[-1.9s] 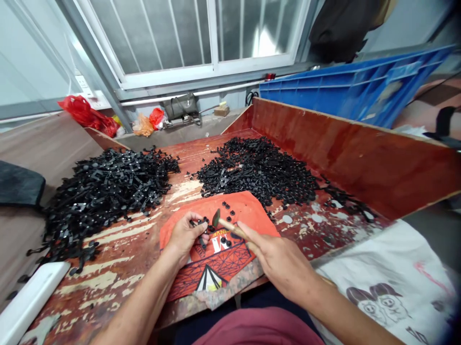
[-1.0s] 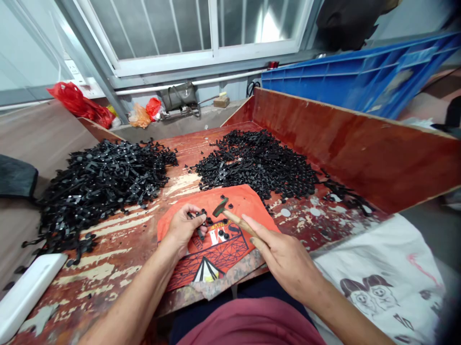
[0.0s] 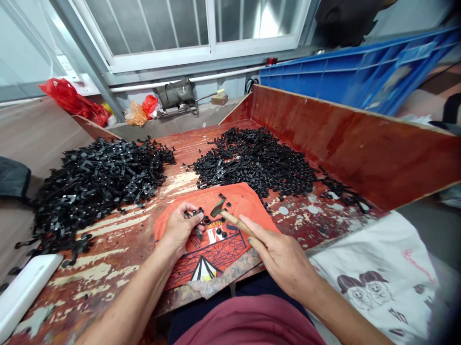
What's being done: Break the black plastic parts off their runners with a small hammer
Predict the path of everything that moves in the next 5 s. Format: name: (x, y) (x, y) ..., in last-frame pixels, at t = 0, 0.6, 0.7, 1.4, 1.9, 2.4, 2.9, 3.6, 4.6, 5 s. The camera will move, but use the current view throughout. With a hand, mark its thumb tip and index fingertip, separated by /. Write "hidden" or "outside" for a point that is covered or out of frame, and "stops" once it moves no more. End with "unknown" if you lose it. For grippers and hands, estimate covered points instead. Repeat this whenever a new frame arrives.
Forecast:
small wooden-handled hammer: (235, 221) (225, 217) (221, 224) (224, 221) (258, 208) (255, 231) (254, 234) (251, 233) (242, 233) (249, 233)
black plastic runner with parts: (197, 220) (197, 218) (196, 223) (198, 225) (200, 234) (199, 219) stops
left hand: (207, 213)/(196, 212) (208, 213)/(198, 213) (208, 213)/(199, 213) (197, 233)/(205, 218) (197, 232)/(204, 229) (213, 222)/(207, 218) (217, 222)/(212, 218) (216, 218)/(209, 216) (220, 221)/(210, 217) unknown
right hand: (255, 238)/(241, 217) (248, 235)/(232, 214) (245, 237)/(229, 217) (245, 235)/(229, 214) (273, 224)/(259, 202) (275, 248)/(259, 225) (276, 252)/(258, 228) (273, 251)/(256, 228) stops

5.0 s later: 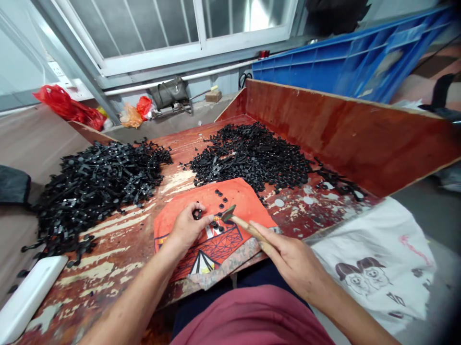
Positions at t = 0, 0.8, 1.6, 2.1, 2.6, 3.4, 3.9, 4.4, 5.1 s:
small wooden-handled hammer: (244, 225) (240, 216) (231, 226) (252, 202) (251, 202) (251, 202) (249, 203) (251, 204) (250, 208)
black plastic runner with parts: hidden hidden hidden hidden hidden (199, 164) (202, 208) (195, 242) (214, 232)
right hand: (265, 241)/(250, 223) (262, 234)/(247, 215) (258, 241)/(241, 219) (268, 220)/(258, 202) (269, 219)/(255, 200) (269, 219)/(255, 201) (266, 221)/(254, 205) (266, 222)/(255, 207) (267, 224)/(253, 209)

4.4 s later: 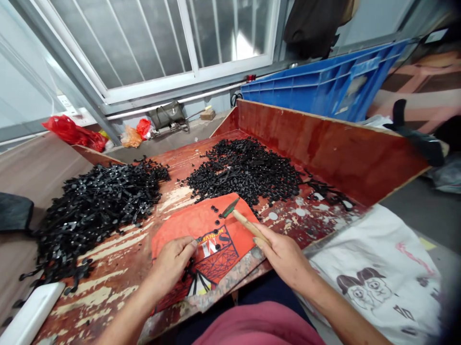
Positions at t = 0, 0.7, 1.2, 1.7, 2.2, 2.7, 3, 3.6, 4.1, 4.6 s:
small wooden-handled hammer: (244, 220) (243, 224) (238, 235) (234, 247) (244, 234) (243, 235) (241, 233) (234, 223) (243, 222) (242, 222)
black plastic runner with parts: (191, 262) (210, 251) (208, 255) (206, 257) (205, 225) (206, 226) (207, 227) (205, 227) (200, 213) (207, 215)
left hand: (198, 243)/(196, 259) (208, 247)/(204, 260) (209, 245)/(204, 259) (210, 242)/(209, 254) (210, 227)/(204, 228) unknown
right hand: (259, 238)/(248, 222) (259, 240)/(246, 225) (266, 256)/(249, 233) (260, 262)/(242, 240) (262, 250)/(248, 231) (263, 253)/(247, 232) (262, 248)/(247, 229) (253, 244)/(241, 223) (259, 236)/(248, 218) (258, 239)/(247, 221)

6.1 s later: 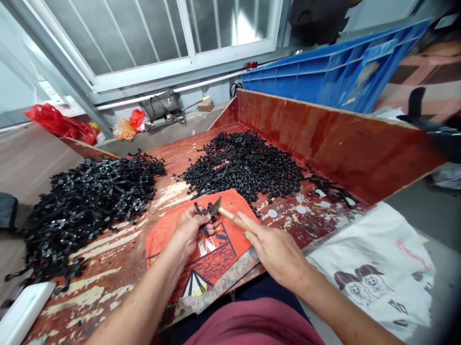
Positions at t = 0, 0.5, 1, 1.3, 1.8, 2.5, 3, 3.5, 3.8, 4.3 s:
black plastic runner with parts: (203, 217) (202, 220) (186, 208) (177, 201) (179, 203) (192, 204) (184, 196) (198, 195) (200, 194) (198, 198)
left hand: (210, 217)/(204, 212) (191, 220)/(202, 214) unknown
right hand: (250, 233)/(237, 214) (252, 232)/(239, 209) (254, 229)/(240, 209) (253, 228)/(238, 206) (251, 226)/(234, 205) (251, 226)/(239, 211) (250, 225)/(234, 207) (249, 226)/(236, 210) stops

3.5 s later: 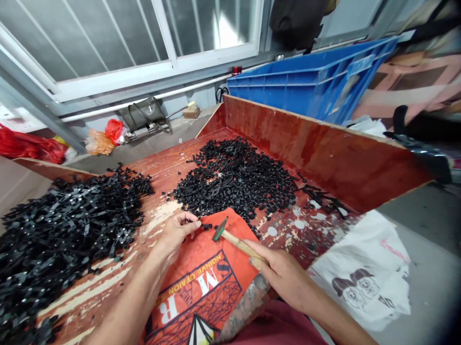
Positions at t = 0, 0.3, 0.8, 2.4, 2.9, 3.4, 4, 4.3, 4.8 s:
small wooden-handled hammer: (236, 241) (236, 240) (237, 241) (235, 213) (245, 231) (245, 231) (244, 235) (246, 233) (258, 231)
black plastic runner with parts: hidden hidden hidden hidden hidden hidden (179, 204) (202, 235) (221, 260)
left hand: (203, 223)/(196, 223) (195, 221)/(197, 220) (200, 221)/(195, 224) (199, 228)/(192, 225) (102, 180)/(99, 171) (175, 194)/(182, 181) (183, 213)/(177, 192) (200, 242)/(203, 216) (228, 262)/(229, 252)
right hand: (254, 258)/(238, 238) (254, 257)/(239, 237) (254, 258)/(238, 239) (248, 231)/(238, 213) (254, 247)/(250, 233) (254, 249)/(245, 235) (253, 252)/(246, 236) (254, 252)/(245, 238) (257, 244)/(248, 236)

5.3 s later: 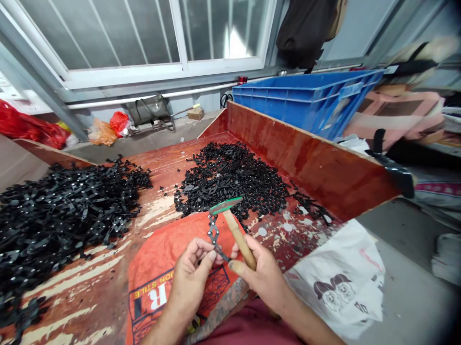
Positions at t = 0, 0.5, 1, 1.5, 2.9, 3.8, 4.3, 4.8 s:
small wooden-handled hammer: (238, 237) (236, 229) (240, 233) (241, 241) (234, 226) (222, 216) (242, 225) (237, 216)
black plastic runner with parts: (215, 240) (215, 248) (189, 231) (206, 229) (207, 222) (212, 259) (199, 235) (201, 231)
left hand: (220, 251)/(216, 254) (218, 259)/(223, 236) (201, 233)/(198, 240) (206, 233)/(202, 241) (209, 221)/(201, 213) (215, 239)/(213, 249) (204, 221)/(200, 232) (205, 221)/(202, 232)
right hand: (230, 263)/(234, 256) (235, 253)/(233, 253) (247, 255)/(247, 259) (258, 259)/(245, 244) (236, 246)/(231, 236) (225, 235)/(221, 232) (255, 240)/(244, 227) (253, 233)/(243, 211)

